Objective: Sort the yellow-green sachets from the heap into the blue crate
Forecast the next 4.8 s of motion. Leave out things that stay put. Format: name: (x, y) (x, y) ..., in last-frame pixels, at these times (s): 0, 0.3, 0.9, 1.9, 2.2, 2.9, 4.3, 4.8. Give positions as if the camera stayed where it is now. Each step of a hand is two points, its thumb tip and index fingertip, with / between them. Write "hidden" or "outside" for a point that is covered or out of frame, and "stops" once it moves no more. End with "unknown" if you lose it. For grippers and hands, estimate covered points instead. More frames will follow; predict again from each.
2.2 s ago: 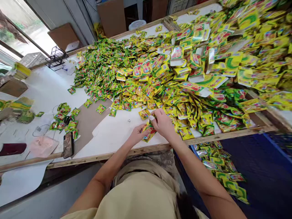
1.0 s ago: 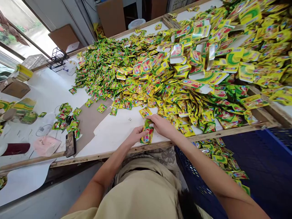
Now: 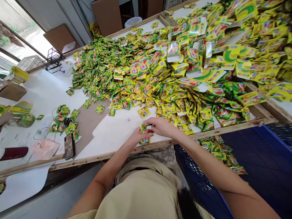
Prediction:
left hand: (153, 135)/(153, 132) (154, 136)/(153, 133) (154, 137)/(152, 135) (155, 139)/(154, 135) (155, 139)/(151, 136) (156, 141)/(154, 133) (155, 139)/(155, 135) (155, 142)/(152, 133)
right hand: (154, 126)/(146, 127) (153, 128)/(145, 129) (152, 127)/(145, 128) (153, 129)/(149, 132) stops

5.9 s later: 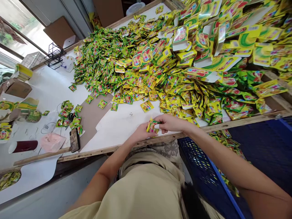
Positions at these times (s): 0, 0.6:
right hand: (156, 128)/(154, 129) (156, 122)/(154, 123)

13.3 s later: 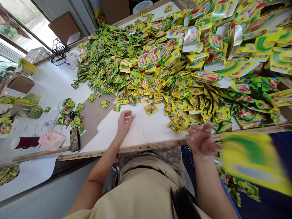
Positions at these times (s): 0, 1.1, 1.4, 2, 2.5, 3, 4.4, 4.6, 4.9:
yellow sachet: (151, 109) (148, 121) (147, 122) (147, 117) (145, 118) (147, 119) (290, 48) (275, 27) (256, 19)
left hand: (134, 116)/(131, 112) (144, 116)/(141, 116) (139, 116)/(143, 117) (148, 119)/(144, 113) (147, 119)/(144, 114) (148, 121)/(145, 116) (135, 56)/(134, 52) (150, 40)/(145, 39) (167, 33)/(161, 33)

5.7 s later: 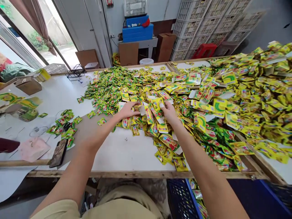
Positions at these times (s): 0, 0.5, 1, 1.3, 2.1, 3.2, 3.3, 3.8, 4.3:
yellow sachet: (158, 105) (144, 146) (143, 151) (141, 152) (147, 150) (141, 146) (140, 145) (141, 145) (146, 146)
small yellow-green carton with open flap: hidden (121, 139) (122, 139) (126, 146) (131, 153) (137, 153) (138, 154) (138, 158) (138, 159)
left hand: (141, 113)/(140, 104) (139, 152)/(137, 141) (129, 142)/(122, 135) (130, 146)/(125, 140) (132, 162)/(129, 143) (141, 160)/(133, 141) (143, 161)/(135, 142) (139, 148)/(140, 145) (142, 148)/(142, 149)
right hand: (159, 104)/(159, 102) (147, 146)/(148, 143) (141, 151)/(142, 150) (140, 153)/(141, 149) (146, 150)/(147, 145) (142, 146)/(142, 143) (143, 144)/(142, 142) (144, 142)/(143, 146) (146, 140)/(147, 146)

